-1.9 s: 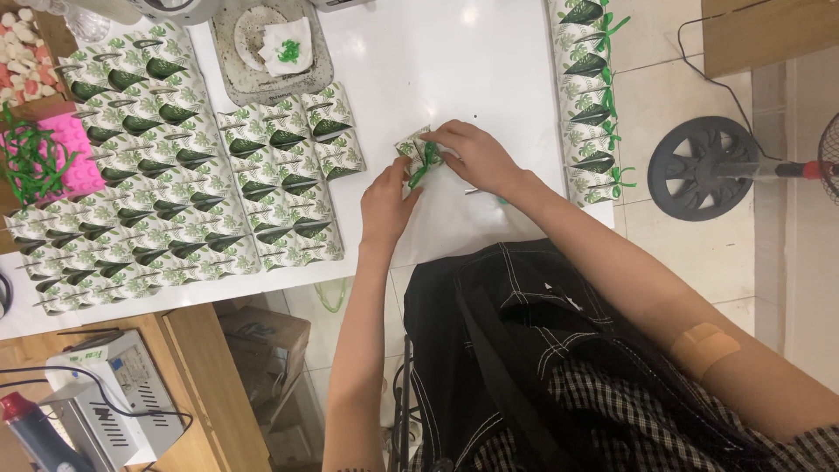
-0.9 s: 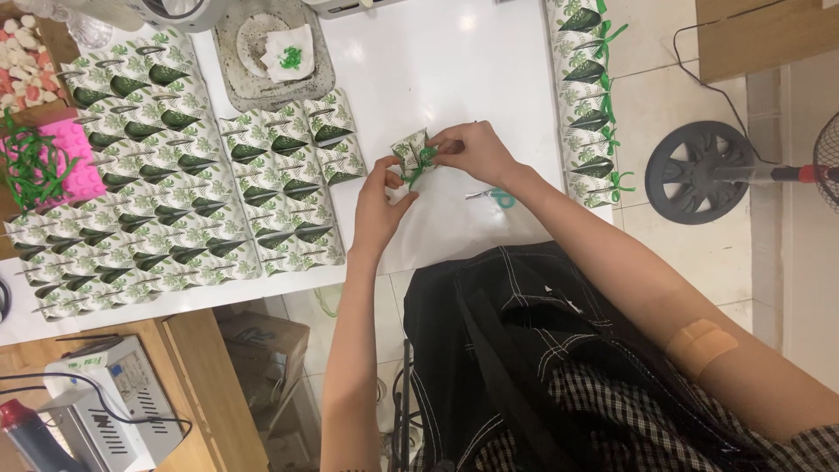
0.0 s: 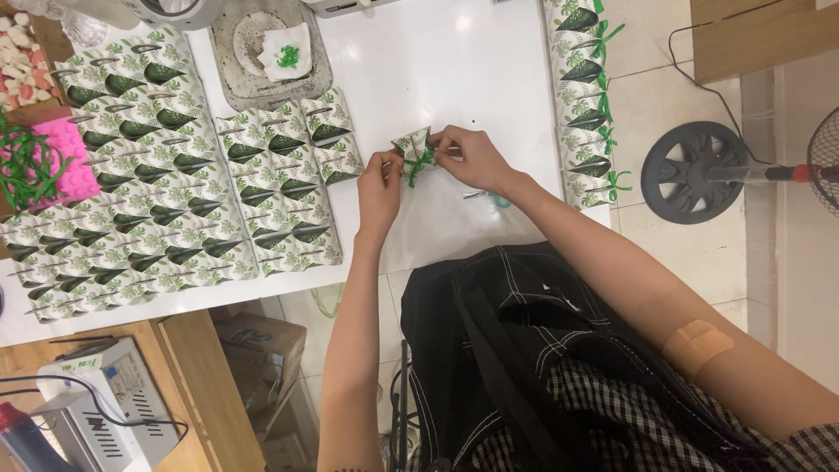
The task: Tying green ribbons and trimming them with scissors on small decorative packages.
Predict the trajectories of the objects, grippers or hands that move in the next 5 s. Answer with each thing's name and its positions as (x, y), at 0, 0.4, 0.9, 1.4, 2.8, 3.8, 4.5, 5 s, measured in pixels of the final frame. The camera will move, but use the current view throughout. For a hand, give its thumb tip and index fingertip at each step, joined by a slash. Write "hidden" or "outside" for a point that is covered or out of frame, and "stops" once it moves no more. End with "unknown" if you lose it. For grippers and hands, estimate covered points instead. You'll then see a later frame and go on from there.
leaf-patterned gift box: (414, 149) (415, 151) (415, 150) (416, 152) (417, 172) stops
left hand: (398, 160)/(397, 160) (393, 162)/(394, 160) (396, 160)/(396, 160) (394, 180)/(387, 139) (432, 170)/(408, 157) (430, 168)/(406, 153) (434, 171)/(403, 143) (434, 178)/(403, 138)
right hand: (436, 156)/(442, 158) (438, 155)/(447, 158) (439, 153)/(449, 156) (460, 159)/(452, 136) (437, 157)/(442, 154) (437, 173)/(444, 174) (422, 145)/(440, 144) (445, 157)/(444, 154)

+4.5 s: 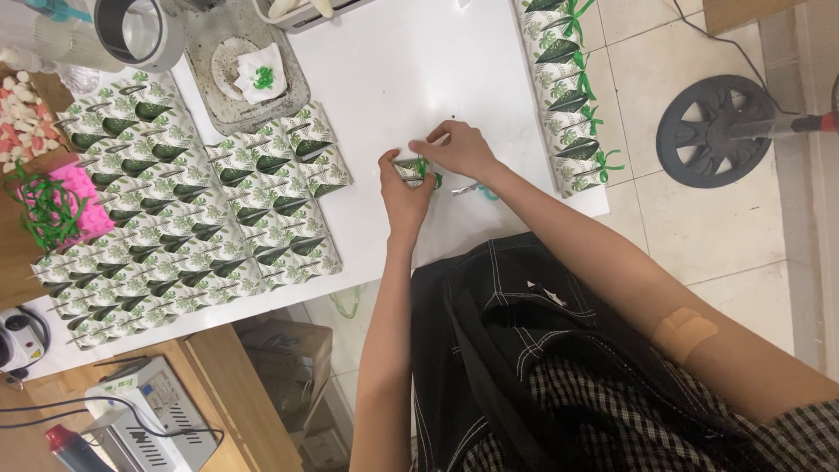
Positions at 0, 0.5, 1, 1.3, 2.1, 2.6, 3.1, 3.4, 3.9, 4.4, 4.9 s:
left hand: (430, 174)/(396, 150) (430, 182)/(396, 146) (444, 201)/(401, 144) (433, 195)/(414, 162) (414, 187)/(405, 166) (413, 188)/(405, 165) (418, 190)/(409, 179) (424, 152)/(411, 150) (416, 158)/(414, 160) (409, 164)/(409, 167) (411, 173)/(367, 164)
right hand: (415, 149)/(435, 145) (440, 158)/(440, 154) (440, 180)/(431, 168) (439, 179)/(438, 172) (434, 182)/(432, 167) (434, 178)/(432, 169) (440, 179)/(438, 175) (438, 180)/(439, 177) (437, 178)/(439, 177) (437, 180)/(436, 178) (458, 164)/(434, 137)

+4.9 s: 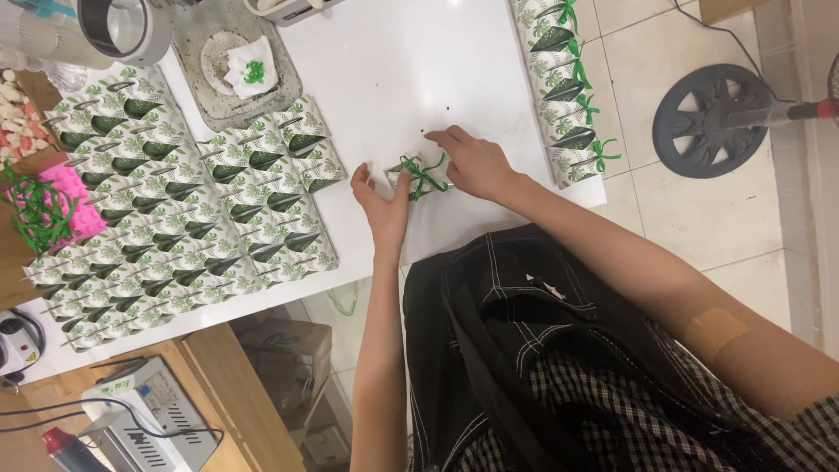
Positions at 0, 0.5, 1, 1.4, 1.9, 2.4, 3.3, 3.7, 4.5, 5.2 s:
leaf-patterned gift box: (413, 177) (418, 160) (422, 162) (420, 159) (463, 69) (477, 50) (466, 58) (479, 47) (486, 50) (489, 56)
green ribbon bow: (421, 174) (430, 160) (435, 163) (438, 157) (473, 52) (496, 38) (488, 37) (501, 31) (510, 34) (513, 41)
left hand: (408, 172)/(364, 163) (435, 180)/(376, 149) (434, 185)/(390, 151) (423, 180)/(412, 135) (475, 91)/(439, 45) (491, 61)/(464, 24) (489, 58)/(458, 20) (501, 49)/(467, 10) (505, 49)/(465, 0) (506, 63)/(459, 1)
right hand: (455, 163)/(430, 135) (441, 133)/(420, 126) (433, 133)/(429, 129) (476, 136)/(465, 131) (520, 170)/(508, 165) (533, 195)/(524, 192) (525, 193)/(516, 191) (528, 185)/(523, 180) (529, 190)/(524, 185) outside

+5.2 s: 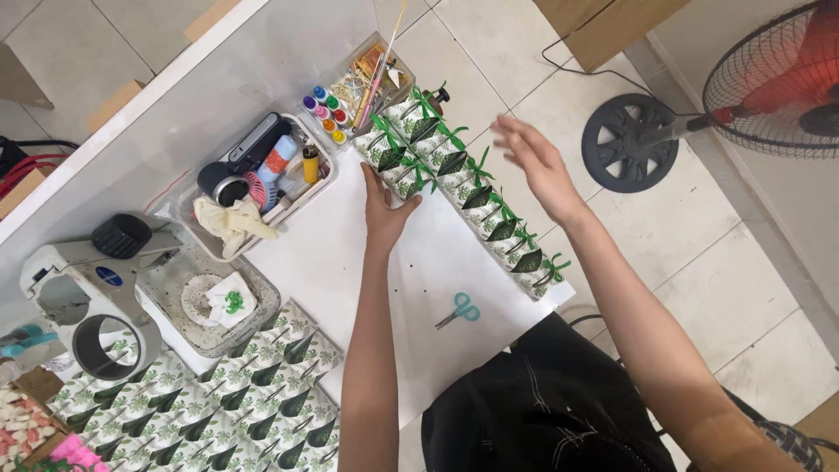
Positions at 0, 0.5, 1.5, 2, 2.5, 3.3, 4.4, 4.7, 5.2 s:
leaf-patterned gift box: (406, 177) (401, 185) (358, 159) stops
green ribbon bow: (419, 169) (407, 173) (307, 313) stops
small teal scissors: (459, 311) (459, 311) (426, 299) (407, 313) (413, 318) (350, 370) (377, 346) stops
left hand: (420, 198)/(361, 163) (417, 201)/(353, 166) (377, 342)/(361, 327) (296, 425)/(284, 415) (307, 433)/(300, 423) outside outside outside outside
right hand: (514, 136)/(500, 117) (439, 95)/(423, 108) (443, 308)/(431, 290) (412, 316)/(412, 308) (405, 331)/(404, 320) (319, 389)/(322, 381) outside outside outside

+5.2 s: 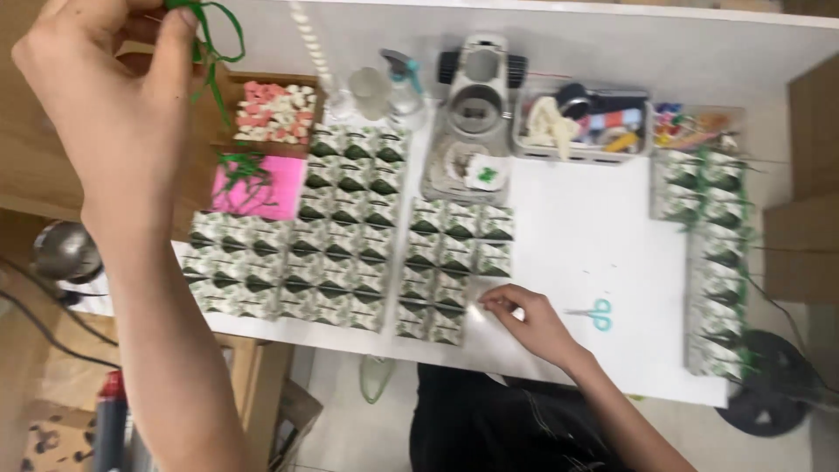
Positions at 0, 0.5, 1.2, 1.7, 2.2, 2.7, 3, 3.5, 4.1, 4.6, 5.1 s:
leaf-patterned gift box: (493, 258) (493, 258) (493, 258) (493, 258) (493, 258) (507, 254) (532, 269) (569, 302) (563, 303) (559, 302) (556, 304)
green ribbon: (199, 26) (641, 92) (608, 151) (679, 76) (671, 160) (626, 270) (613, 280) (595, 303) (580, 321) (578, 306) (561, 310)
green ribbon: (214, 72) (654, 144) (640, 185) (624, 188) stops
green ribbon: (289, 179) (365, 195) stops
left hand: (160, 24)/(165, 13) (624, 95)/(631, 85) (599, 155)/(599, 152) (693, 70)/(687, 72) (667, 154)/(670, 149) (498, 261)/(500, 247) (521, 281)/(523, 272) (561, 316)/(566, 289) (557, 316)/(550, 292) (557, 313)/(555, 309) (541, 323)/(537, 324)
right hand: (491, 306)/(482, 301) (606, 341)/(593, 335) (656, 337)/(642, 329) (730, 237)/(714, 223) (684, 172)/(663, 181) (632, 272)/(621, 271) (619, 283)/(610, 282) (593, 298)/(587, 297) (572, 302)/(568, 305) (561, 307)/(559, 303) (571, 307)/(570, 303)

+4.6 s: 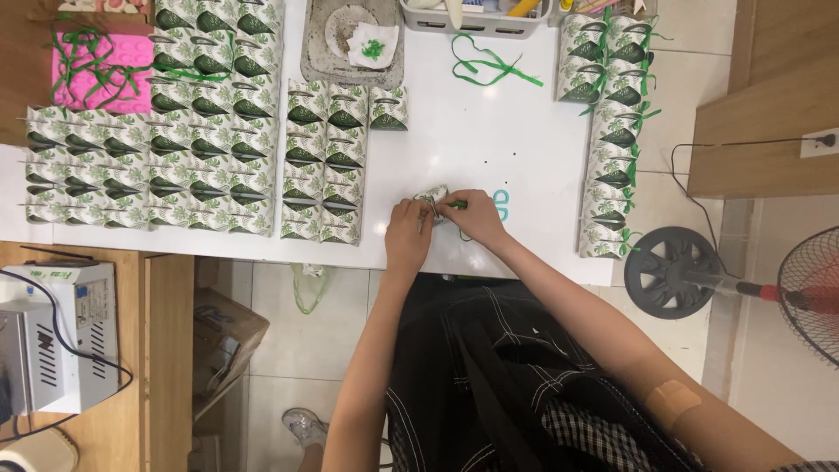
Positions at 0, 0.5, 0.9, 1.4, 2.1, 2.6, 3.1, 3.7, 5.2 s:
leaf-patterned gift box: (431, 203) (433, 206) (424, 200) (409, 174) (408, 184) stops
green ribbon: (455, 207) (435, 211) (438, 221) (427, 195) (417, 196) (430, 201) (438, 201) (443, 207) (419, 213)
left hand: (431, 215)/(429, 211) (410, 226)/(406, 227) (443, 246)/(438, 247) (432, 219)/(425, 221) (428, 232)/(424, 233) (428, 232)/(428, 222) (444, 227)/(439, 210) (457, 230)/(457, 215) (444, 246)/(443, 240)
right hand: (440, 209)/(441, 205) (447, 208)/(450, 204) (439, 216)/(449, 205) (444, 196)/(444, 190) (443, 194)/(447, 192) (455, 209)/(451, 194) (459, 205)/(457, 188) (464, 214)/(461, 194) (458, 217)/(453, 210)

